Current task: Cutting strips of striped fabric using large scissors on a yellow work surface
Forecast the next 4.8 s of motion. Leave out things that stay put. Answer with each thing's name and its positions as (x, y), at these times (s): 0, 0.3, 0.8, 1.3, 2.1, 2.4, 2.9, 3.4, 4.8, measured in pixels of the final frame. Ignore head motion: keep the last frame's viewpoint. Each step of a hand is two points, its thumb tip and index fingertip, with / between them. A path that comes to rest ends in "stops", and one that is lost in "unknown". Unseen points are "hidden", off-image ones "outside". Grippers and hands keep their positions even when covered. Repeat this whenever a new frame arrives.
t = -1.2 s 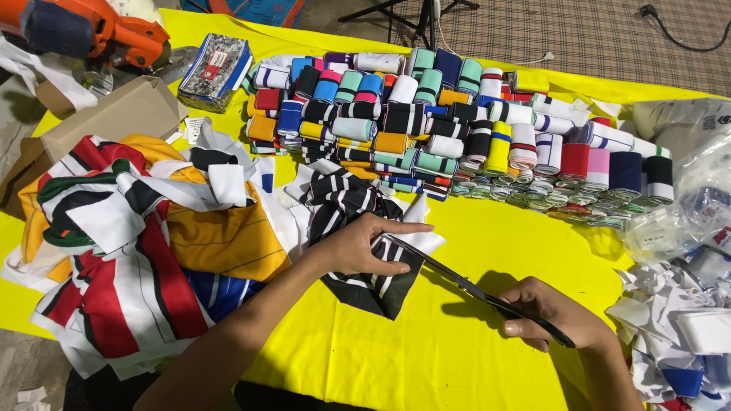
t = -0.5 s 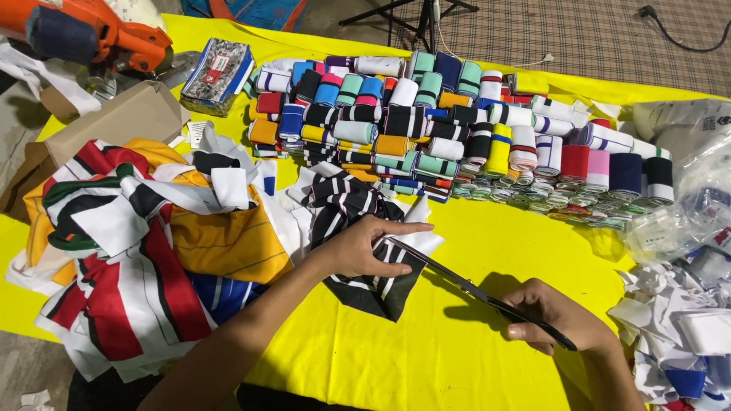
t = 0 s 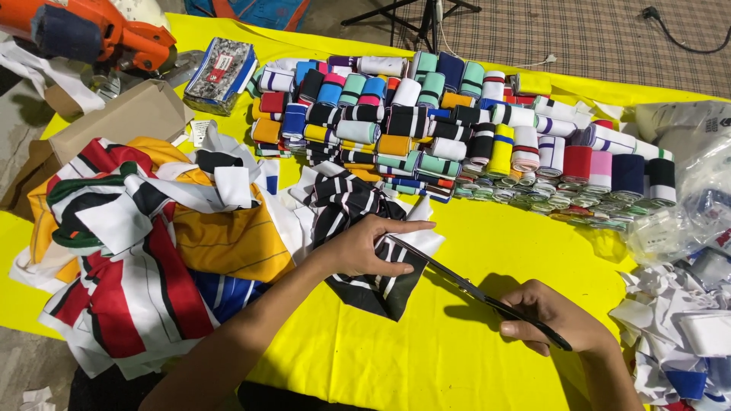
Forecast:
large black scissors: (477, 293) (478, 294) (475, 294) (475, 296) (473, 297) (474, 297) (472, 298) (469, 297) (498, 275)
left hand: (409, 269)/(434, 225) (409, 268)/(434, 225) (408, 270)/(432, 225) (408, 271)/(433, 227) (409, 275)/(435, 230) (409, 276)/(436, 231) (410, 276)/(437, 231) (411, 278)/(436, 230) (397, 240)/(405, 183)
right hand: (499, 328)/(513, 341) (499, 328)/(514, 341) (501, 331)/(513, 343) (497, 332)/(513, 345) (493, 334)/(513, 344) (498, 335)/(517, 347) (492, 335)/(511, 347) (489, 334)/(507, 345) (511, 323)/(539, 324)

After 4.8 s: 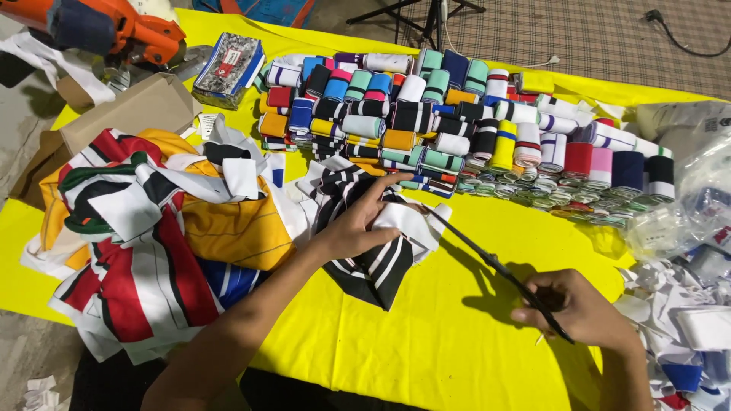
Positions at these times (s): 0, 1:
large black scissors: (499, 267) (446, 231)
black fabric with white stripes: (364, 236) (389, 238)
left hand: (401, 231)/(410, 175) (385, 288)/(376, 242)
right hand: (511, 314)/(538, 315) (447, 270)/(461, 270)

